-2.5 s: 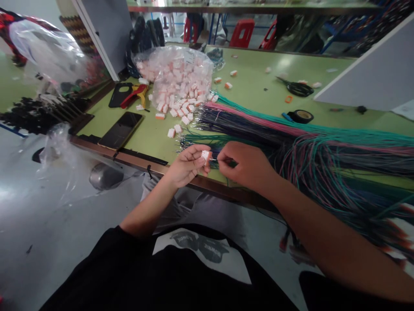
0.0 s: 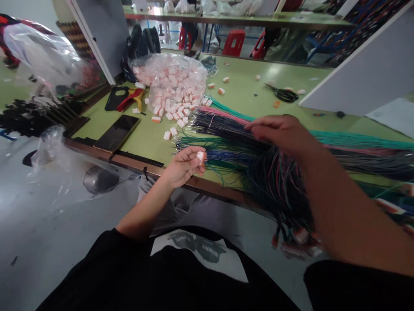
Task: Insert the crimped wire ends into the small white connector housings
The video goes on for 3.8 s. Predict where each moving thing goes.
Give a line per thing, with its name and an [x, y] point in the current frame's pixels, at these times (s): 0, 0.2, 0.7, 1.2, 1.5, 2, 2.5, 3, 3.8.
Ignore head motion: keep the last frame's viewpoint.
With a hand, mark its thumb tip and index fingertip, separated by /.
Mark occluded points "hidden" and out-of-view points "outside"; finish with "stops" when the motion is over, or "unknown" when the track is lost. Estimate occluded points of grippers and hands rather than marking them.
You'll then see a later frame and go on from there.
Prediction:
black crimped wire: [218, 147] [212, 152] [210, 156] [209, 158] [209, 159] [210, 161] hidden hidden hidden
grey crimped wire: hidden hidden hidden hidden hidden hidden [252, 125] [259, 127] [211, 155]

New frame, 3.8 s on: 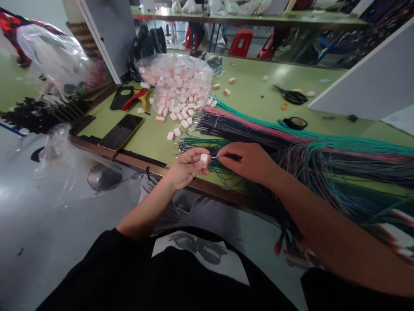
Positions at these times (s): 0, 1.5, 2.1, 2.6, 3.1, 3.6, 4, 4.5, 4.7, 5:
pink crimped wire: hidden hidden hidden hidden [265, 126] [249, 133] [230, 141] [213, 155] stops
right hand: [221, 157]/[216, 161] [216, 160]/[215, 164] [216, 162]/[217, 168] [269, 128]/[266, 130] [271, 126]/[268, 130] unknown

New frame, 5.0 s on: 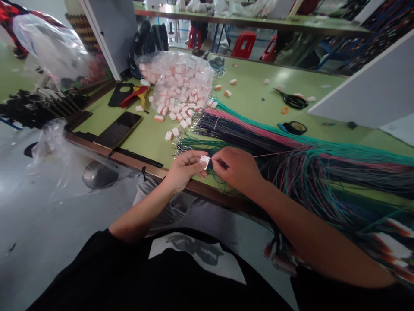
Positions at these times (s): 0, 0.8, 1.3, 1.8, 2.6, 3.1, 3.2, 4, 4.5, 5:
pink crimped wire: [212, 159] [212, 159] [237, 155] [237, 156] [223, 157] hidden hidden hidden hidden hidden
teal crimped wire: hidden hidden hidden [301, 109] [226, 145] [217, 157] [217, 159] [212, 161] [213, 161] hidden
right hand: [215, 158]/[213, 166] [215, 157]/[215, 164] [267, 126]/[261, 127] [297, 110]/[287, 110] [234, 152]/[224, 148] [224, 156]/[221, 162] [223, 157]/[221, 163] [216, 160]/[214, 169] [217, 161]/[216, 168] [221, 162]/[221, 167]

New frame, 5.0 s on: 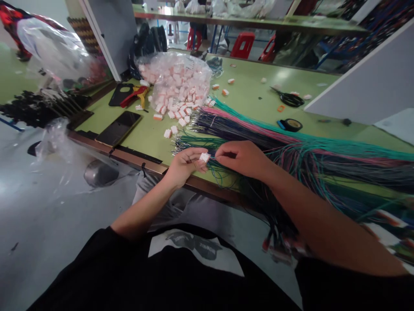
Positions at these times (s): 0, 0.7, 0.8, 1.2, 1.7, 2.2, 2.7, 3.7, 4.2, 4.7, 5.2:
small white connector housing: [204, 158] [322, 250] [320, 249] hidden hidden hidden hidden hidden hidden hidden hidden
black tape roll: [292, 124] [292, 124] [292, 124] [292, 124] [292, 124] [292, 124] [286, 126] [284, 136] [281, 144] [276, 148] [267, 137]
wide white connector with wires: hidden hidden hidden [287, 178] [311, 144] [312, 126] [279, 122] [279, 121] [296, 124] [292, 121] [292, 119]
left hand: [210, 161]/[207, 153] [308, 251]/[315, 257] [303, 251]/[310, 258] [291, 185]/[292, 185] [339, 177]/[319, 157] [292, 147]/[290, 139] [268, 135]/[263, 134] [265, 133]/[264, 136] [274, 138]/[271, 138] [270, 134]/[266, 135] [270, 132]/[267, 133]
right hand: [218, 157]/[218, 162] [226, 157]/[224, 159] [221, 160]/[220, 163] [255, 150]/[246, 142] [298, 140]/[294, 135] [292, 124]/[305, 127] [288, 127]/[295, 127] [274, 145]/[264, 145] [283, 122]/[285, 129] [279, 118]/[283, 121] [270, 138]/[267, 143]

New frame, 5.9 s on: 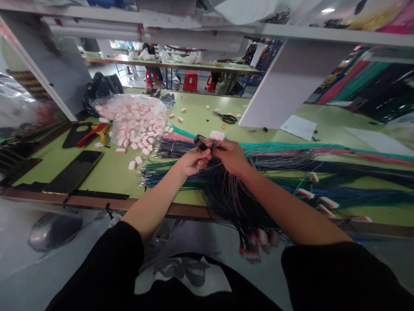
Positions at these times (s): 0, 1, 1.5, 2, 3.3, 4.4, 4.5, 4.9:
small white connector housing: [133, 165] [133, 165] [133, 165] [133, 165] [133, 165] [119, 176] [122, 185] [125, 183]
black tape roll: [201, 142] hidden hidden hidden hidden [224, 136] stops
wide white connector with wires: [217, 136] [222, 137] [212, 134] [206, 132] hidden hidden hidden hidden
left hand: [217, 148]/[208, 152] [211, 149]/[214, 150] [209, 145]/[208, 149] [204, 144]/[198, 149] [246, 219]/[254, 215] [121, 162]/[122, 166] [126, 167]/[126, 171] [131, 177]/[133, 173]
right hand: [208, 150]/[207, 148] [210, 145]/[214, 143] [208, 149]/[207, 153] [202, 152]/[203, 155] unknown

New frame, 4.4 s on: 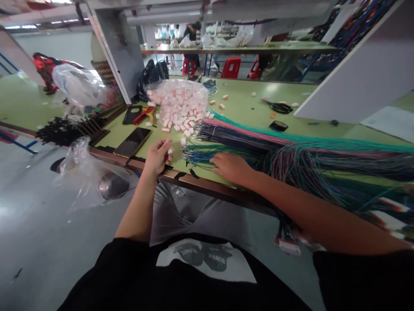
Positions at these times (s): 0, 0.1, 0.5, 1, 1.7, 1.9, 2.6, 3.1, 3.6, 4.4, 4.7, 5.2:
small white connector housing: [169, 151] [172, 158] [175, 157] [187, 160] [197, 162] [198, 162] [199, 164] [202, 166] [198, 173] [198, 162] stops
dark green crimped wire: hidden hidden [208, 169] [217, 174] [206, 165] [206, 166] [206, 169] [206, 170] hidden hidden hidden hidden
blue crimped wire: hidden hidden hidden hidden hidden hidden hidden hidden [218, 159] [208, 164] stops
left hand: [172, 139]/[171, 143] [176, 144]/[174, 147] [180, 153]/[181, 149] [190, 162]/[190, 154] [199, 164]/[199, 156] [199, 164]/[199, 156] [202, 165]/[202, 160] [204, 168]/[204, 163] [197, 175]/[203, 168] [201, 165]/[201, 157] stops
right hand: [214, 168]/[212, 166] [212, 169]/[209, 162] [214, 172]/[210, 172] [226, 173]/[223, 179] [210, 164]/[208, 169] [212, 163]/[211, 170] [209, 167]/[214, 178] [211, 167]/[212, 172] [222, 159]/[221, 162] [213, 163]/[212, 168] stops

